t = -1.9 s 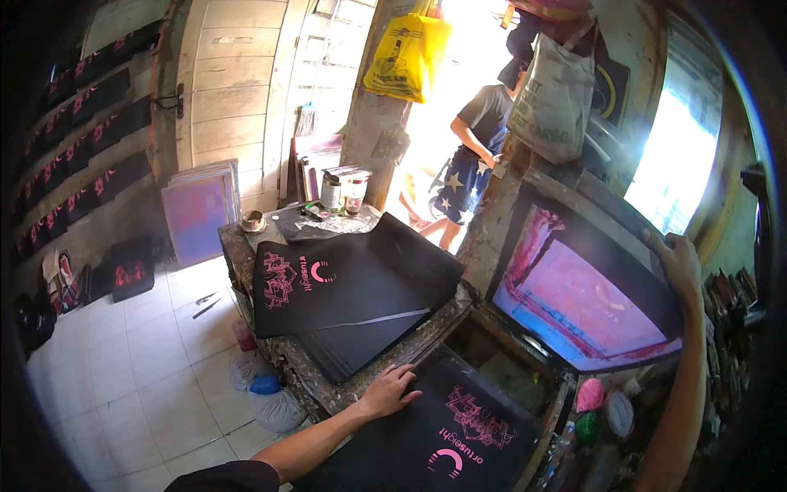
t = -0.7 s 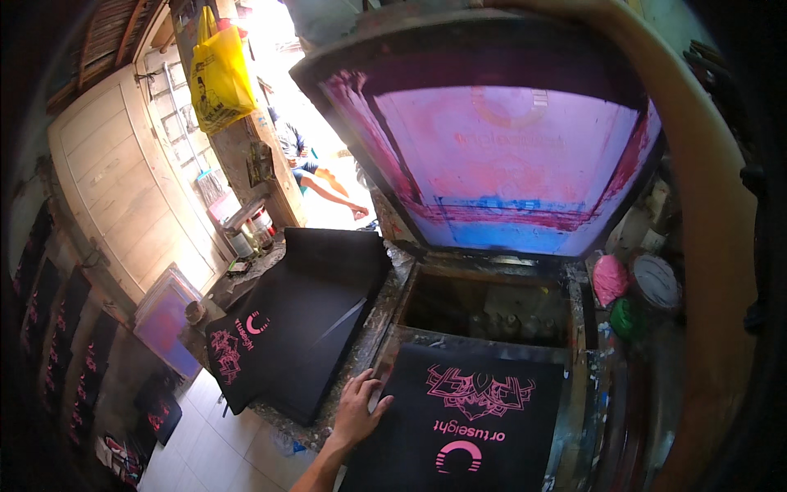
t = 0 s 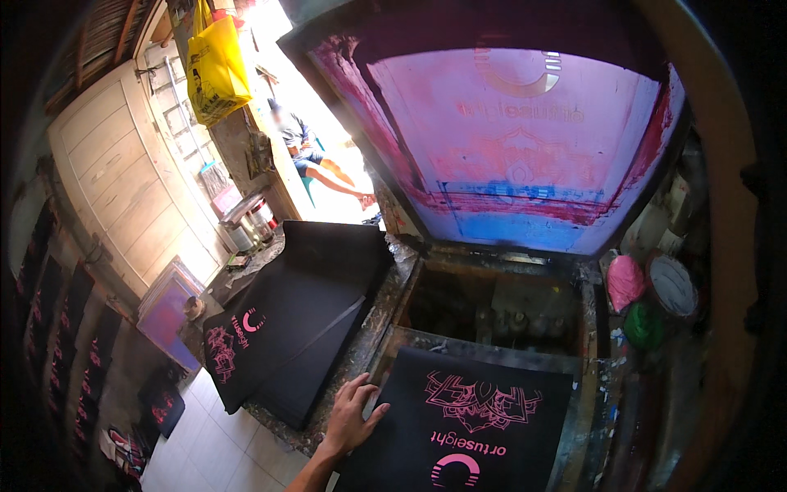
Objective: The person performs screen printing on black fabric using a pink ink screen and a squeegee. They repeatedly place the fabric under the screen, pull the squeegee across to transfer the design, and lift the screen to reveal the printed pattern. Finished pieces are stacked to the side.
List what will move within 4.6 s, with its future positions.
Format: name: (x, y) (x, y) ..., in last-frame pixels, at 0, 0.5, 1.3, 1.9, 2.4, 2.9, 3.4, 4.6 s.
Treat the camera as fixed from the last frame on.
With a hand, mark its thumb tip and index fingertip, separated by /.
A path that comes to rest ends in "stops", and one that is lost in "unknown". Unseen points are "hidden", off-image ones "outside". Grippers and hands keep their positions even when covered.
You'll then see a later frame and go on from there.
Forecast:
screen printing frame with pink ink: (504, 129) (506, 129) (505, 127) (509, 145) (503, 154) (499, 218) (489, 198) (505, 154)
wooden squeegee: hidden hidden hidden (450, 9) (473, 23) (441, 87) (452, 45) (472, 14)
black fabric sheet: (467, 433) (467, 433) (467, 433) (467, 433) (467, 433) (467, 433) (425, 439) (288, 313)
left hand: (388, 407)/(375, 390) (387, 407)/(374, 388) (386, 407)/(375, 389) (388, 394)/(370, 366) (404, 393)/(389, 364) (398, 394)/(400, 379) (381, 359)/(382, 321) (325, 335)/(325, 336)
right hand: outside outside outside (504, 1)/(581, 37) (514, 10)/(587, 42) (494, 82)/(587, 99) (517, 30)/(599, 57) outside/(601, 42)

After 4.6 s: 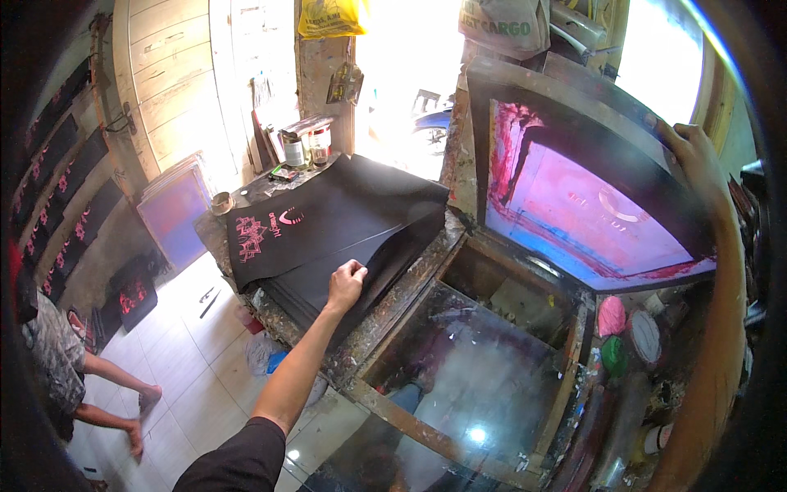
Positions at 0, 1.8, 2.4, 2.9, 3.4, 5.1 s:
screen printing frame with pink ink: (590, 191) (570, 215) (568, 207) (567, 201) (573, 209) (514, 336)
wooden squeegee: (615, 98) hidden hidden hidden (667, 149) (498, 396)
black fabric sheet: (363, 273) (484, 422) (460, 436) (465, 427) (418, 481) (418, 481)
left hand: (363, 269)/(360, 271) (433, 440)/(443, 413) (364, 436)/(383, 403) (370, 439)/(384, 403) (505, 368)/(513, 336) (420, 402)/(420, 386)
right hand: (652, 117)/(674, 159) (638, 132)/(666, 161) unknown

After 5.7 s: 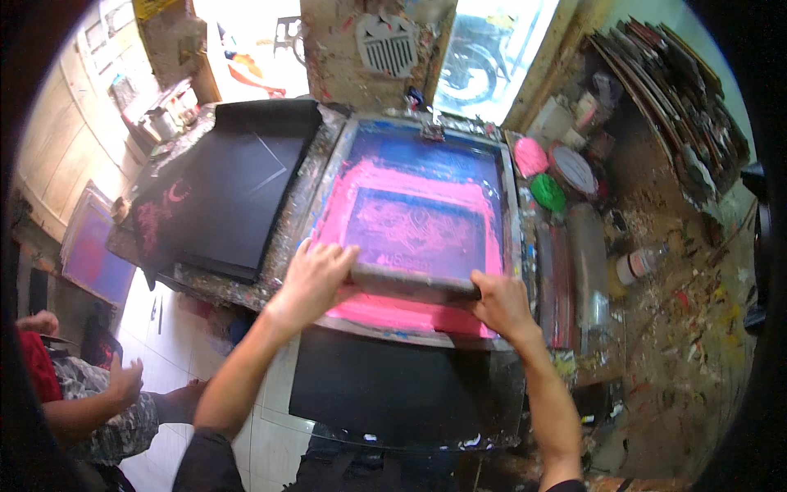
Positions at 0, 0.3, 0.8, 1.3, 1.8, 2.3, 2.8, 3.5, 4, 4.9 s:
screen printing frame with pink ink: (416, 224) (416, 224) (416, 224) (416, 224) (416, 224) (414, 224) (383, 101) (443, 57) (447, 49) (416, 223)
wooden squeegee: (412, 285) (409, 308) (419, 210) (426, 178) (407, 299) (390, 318) (431, 24) hidden hidden (409, 273)
black fabric sheet: (393, 387) (393, 387) (393, 387) (393, 387) (393, 387) (393, 387) (393, 387) (219, 215) (229, 205) (229, 205)
left hand: (354, 296)/(354, 249) (351, 301)/(338, 280) (365, 215)/(363, 192) (381, 183)/(372, 162) (355, 303)/(338, 287) (327, 332)/(283, 265) (317, 164)/(291, 141) (103, 233)/(98, 232) (335, 380)/(329, 328) (336, 322)/(337, 314)
right hand: (476, 294)/(481, 290) (476, 312)/(482, 308) (475, 220)/(478, 217) (474, 191)/(479, 182) (480, 313)/(479, 306) (422, 337)/(449, 321) (492, 52)/(555, 52) outside outside (425, 283)/(423, 267)

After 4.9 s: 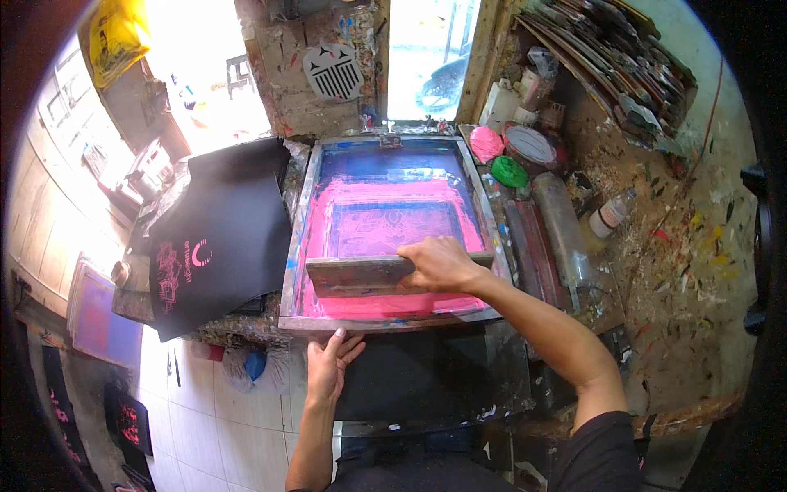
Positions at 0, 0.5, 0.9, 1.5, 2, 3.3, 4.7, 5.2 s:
screen printing frame with pink ink: (391, 228) (386, 228) (385, 231) (388, 234) (382, 238) (388, 236) (388, 236) (380, 189)
wooden squeegee: (393, 273) (404, 300) (391, 207) (410, 206) (403, 287) (390, 189) (398, 321) (379, 230)
left hand: (340, 329)/(339, 324) (343, 337)/(336, 329) (347, 339)/(345, 336) (343, 338)/(346, 348) (347, 332)/(348, 336) (346, 200)/(334, 189) (338, 347)/(311, 309) (281, 279)/(223, 246)
right hand: (410, 278)/(405, 264) (428, 302)/(425, 292) (397, 210)/(403, 203) (414, 216)/(430, 200) (413, 304)/(432, 280) (439, 198)/(448, 187) (465, 329)/(468, 311) (422, 236)/(469, 216)

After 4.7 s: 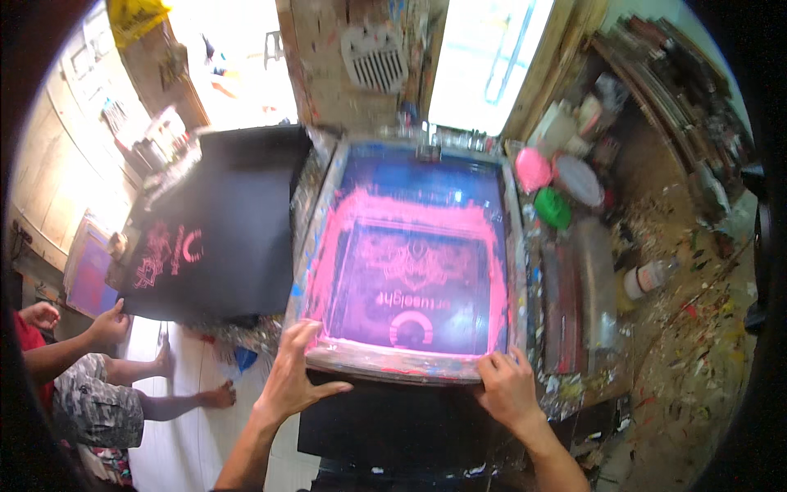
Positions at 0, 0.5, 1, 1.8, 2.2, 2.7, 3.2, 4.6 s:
screen printing frame with pink ink: (412, 258) (410, 212) (431, 76) (447, 66) (389, 201) (414, 257) (401, 261) (410, 256)
wooden squeegee: (403, 362) (403, 287) outside outside (418, 222) (417, 329) (419, 234) (422, 259)
black fabric sheet: (393, 424) (393, 424) (390, 321) (205, 233) stops
left hand: (333, 379)/(309, 338) (276, 311)/(214, 258) (309, 213)/(304, 207) (348, 410)/(348, 369) (336, 352)/(316, 309) (335, 368)/(326, 356) (336, 372)/(330, 357) (368, 262)/(349, 247)
right hand: (473, 383)/(482, 367) (456, 307)/(518, 288) outside/(560, 5) outside (473, 244)/(529, 216) (442, 340)/(445, 325) (427, 239)/(438, 224) (467, 273)/(488, 258)

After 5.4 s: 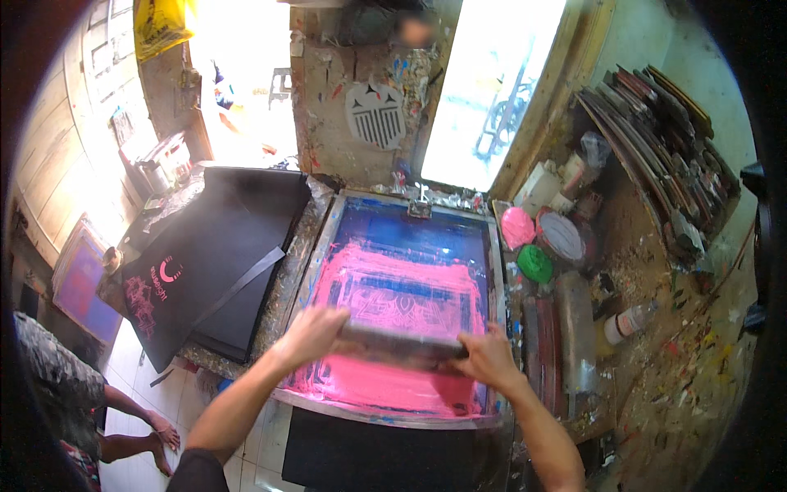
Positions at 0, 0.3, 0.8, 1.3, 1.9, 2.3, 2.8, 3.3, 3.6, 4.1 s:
screen printing frame with pink ink: (400, 307) (400, 307) (400, 307) (403, 313) (434, 133) (447, 119) (449, 123) (441, 115) (431, 123) (421, 138)
wooden squeegee: (400, 347) (410, 286) (387, 411) (378, 405) (432, 40) (437, 19) (437, 21) (468, 13) (453, 19) (419, 33)
black fabric sheet: (384, 455) (384, 455) (384, 455) (384, 455) (384, 455) (353, 365) (234, 216) (261, 217) stops
left hand: (354, 345)/(337, 323) (366, 292)/(351, 270) (340, 411)/(319, 392) (308, 402)/(264, 350) (340, 283)/(341, 262) (304, 246)/(299, 234) (208, 256)/(194, 239) (301, 323)/(292, 293) (319, 340)/(312, 305) (336, 401)/(333, 357)
right hand: (447, 359)/(466, 347) (452, 299)/(464, 293) (454, 414)/(460, 414) (397, 418)/(430, 400) (490, 53)/(534, 73) (491, 36)/(536, 59) (497, 32)/(535, 56) (496, 24)/(535, 47) (484, 32)/(529, 49) (463, 48)/(522, 74)

